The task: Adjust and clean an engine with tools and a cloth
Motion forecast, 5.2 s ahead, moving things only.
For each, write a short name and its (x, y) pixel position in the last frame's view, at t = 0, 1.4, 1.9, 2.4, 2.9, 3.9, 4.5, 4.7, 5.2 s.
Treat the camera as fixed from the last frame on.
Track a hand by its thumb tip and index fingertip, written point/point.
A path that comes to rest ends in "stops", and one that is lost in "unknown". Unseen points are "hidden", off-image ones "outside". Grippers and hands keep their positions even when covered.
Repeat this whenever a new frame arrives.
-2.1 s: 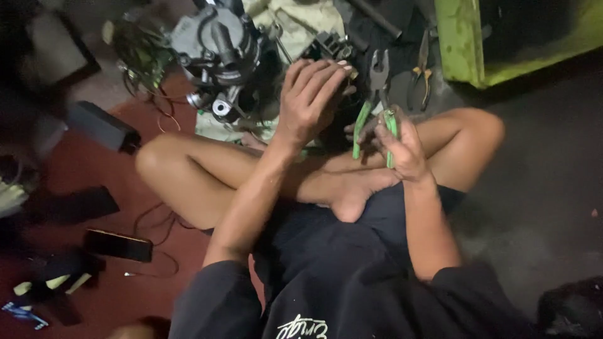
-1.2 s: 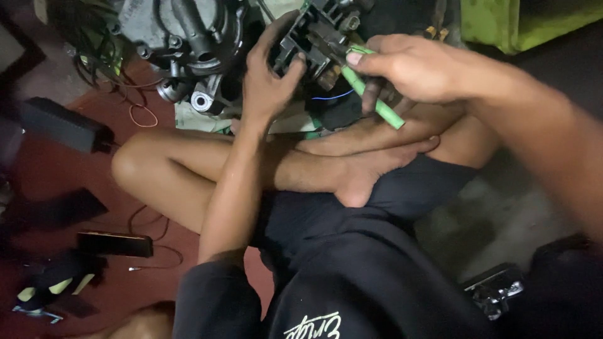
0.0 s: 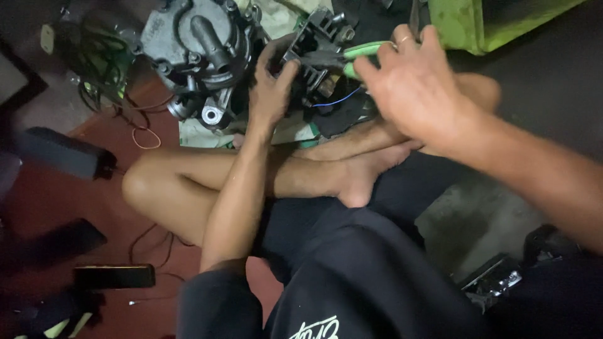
green-handled pliers: (346, 58) (348, 69) (341, 68) (344, 66) (377, 120) (355, 121) (374, 123) (375, 125) (368, 111)
finned metal cylinder head: (316, 55) (316, 55) (320, 60) (322, 63) (353, 74) (365, 66) (372, 68) (346, 57) (344, 70)
left hand: (294, 63)/(278, 43) (300, 61)/(288, 36) (299, 59)/(300, 43) (298, 56)/(295, 48) (334, 86)/(332, 70) (348, 88)/(344, 71) (348, 82)/(349, 65) (316, 53)/(321, 46) (323, 54)/(329, 41)
right hand: (381, 79)/(374, 68) (349, 85)/(334, 76) (367, 69)/(375, 67) (375, 88)/(370, 56) (372, 135)/(370, 138) (359, 150)/(364, 151) (379, 146)/(349, 141) (375, 151)/(358, 163) (374, 147)/(370, 151)

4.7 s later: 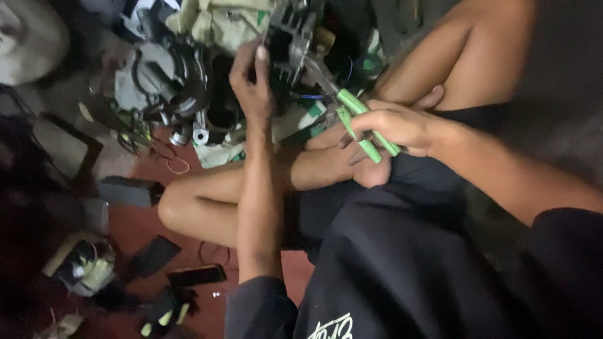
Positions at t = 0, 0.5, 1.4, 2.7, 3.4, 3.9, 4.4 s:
green-handled pliers: (346, 103) (330, 92) (317, 78) (334, 104) outside outside (372, 13)
finned metal cylinder head: (296, 42) (294, 57) (290, 49) (290, 35) (295, 32) (305, 48) (318, 59)
left hand: (259, 52)/(268, 41) (263, 52)/(269, 35) (263, 57)/(268, 41) (266, 53)/(268, 37) (248, 16)/(249, 47) (288, 73)/(272, 77) (302, 88)/(326, 93)
right hand: (351, 131)/(341, 147) (347, 128)/(344, 134) (344, 89)/(316, 87) (348, 133)/(352, 136) (371, 7)/outside outside (373, 29)/(362, 9)

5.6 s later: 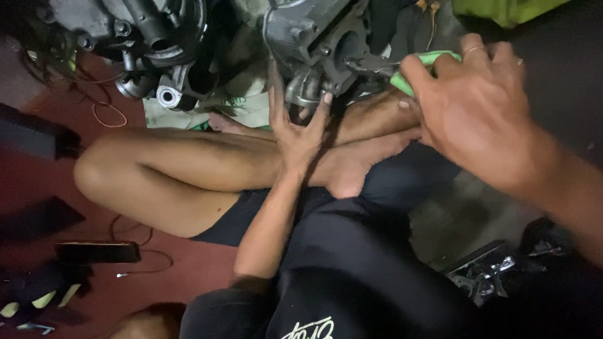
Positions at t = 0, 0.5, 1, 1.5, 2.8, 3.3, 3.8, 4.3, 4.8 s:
green-handled pliers: (398, 69) (391, 62) (411, 51) (424, 41) (415, 40) stops
finned metal cylinder head: (320, 42) (324, 50) (323, 54) (314, 44) (304, 29) (310, 13) (310, 16) (311, 21) (311, 22)
plastic bottle with red label: hidden hidden hidden hidden hidden (389, 31) (379, 49) (397, 46) (375, 85)
left hand: (326, 93)/(273, 62) (330, 93)/(279, 62) (332, 91)/(279, 56) (312, 82)/(267, 48) (276, 69)/(249, 49) (285, 55)/(268, 24) (286, 60)/(272, 27) (284, 63)/(273, 30) (285, 65)/(271, 29)
right hand: (420, 135)/(427, 83) (421, 88)/(415, 48) (424, 77)/(428, 37) (463, 59)/(444, 19) unknown

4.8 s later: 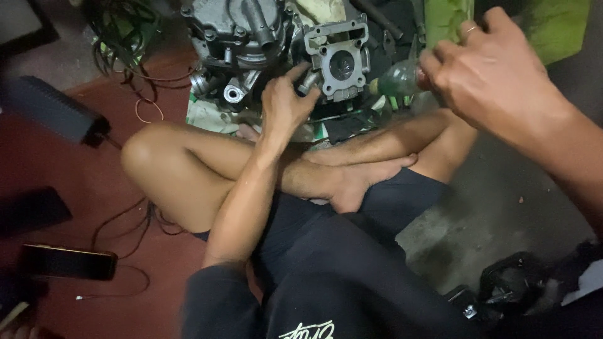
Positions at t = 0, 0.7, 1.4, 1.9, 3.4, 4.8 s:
plastic bottle with red label: (415, 75) (423, 81) (418, 79) (423, 31) (415, 21) hidden
left hand: (316, 87)/(307, 63) (314, 88)/(304, 63) (315, 86)/(307, 63) (313, 88)/(302, 63) (324, 68)/(306, 64) (313, 74)/(299, 72)
right hand: (428, 71)/(443, 67) (440, 75)/(444, 68) (431, 96)/(431, 61) (428, 19)/(450, 7) (376, 103)/(369, 97) (382, 82)/(366, 87)

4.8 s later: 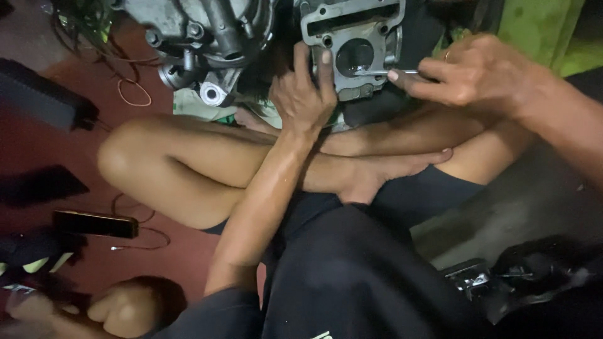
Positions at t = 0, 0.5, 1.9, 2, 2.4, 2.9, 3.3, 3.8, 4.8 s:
finned metal cylinder head: (352, 49) (359, 43) (365, 56) (363, 52) (366, 49) (374, 64) (368, 61) (365, 58) (367, 66)
thin metal screwdriver: (394, 73) (375, 70) (375, 81) (377, 89) (401, 69) (400, 92) (385, 81) (390, 89) (404, 81)
left hand: (325, 58)/(309, 48) (319, 52)/(311, 35) (323, 49)/(314, 27) (324, 49)/(317, 36) (335, 50)/(328, 33) (345, 64)/(332, 57) (338, 60)/(326, 50) (335, 58)/(324, 51) (339, 63)/(324, 59)
right hand: (423, 68)/(399, 75) (417, 102)/(379, 77) (404, 111)/(387, 93) (403, 109)/(390, 105) (430, 91)/(411, 74) (431, 112)/(403, 94) (411, 100)/(388, 88) (410, 109)/(396, 94) (419, 89)/(411, 77)

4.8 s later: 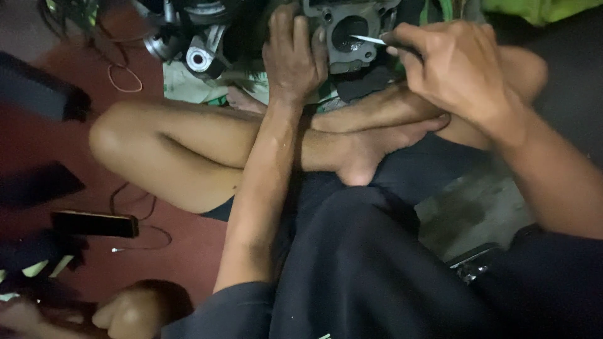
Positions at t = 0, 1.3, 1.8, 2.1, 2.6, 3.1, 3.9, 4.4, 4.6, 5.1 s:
finned metal cylinder head: (349, 32) (345, 22) (345, 18) (340, 4) (337, 8) (343, 17) (340, 14) (337, 5) stops
thin metal screwdriver: (386, 42) (384, 42) (387, 34) (371, 27) (372, 42) (371, 30) (352, 56) outside stops
left hand: (319, 31)/(305, 30) (313, 20)/(304, 30) (312, 19)/(304, 22) (312, 14)/(306, 1) (303, 17)/(300, 16) (307, 22)/(303, 16) (301, 22)/(299, 15) (300, 19)/(299, 19) (300, 17)/(297, 21) (299, 17)/(297, 24)
right hand: (402, 48)/(393, 38) (387, 46)/(388, 45) (417, 40)/(398, 37) (403, 32)/(373, 19) (404, 53)/(379, 37) (402, 34)/(384, 30) (388, 61)/(377, 54) outside outside outside

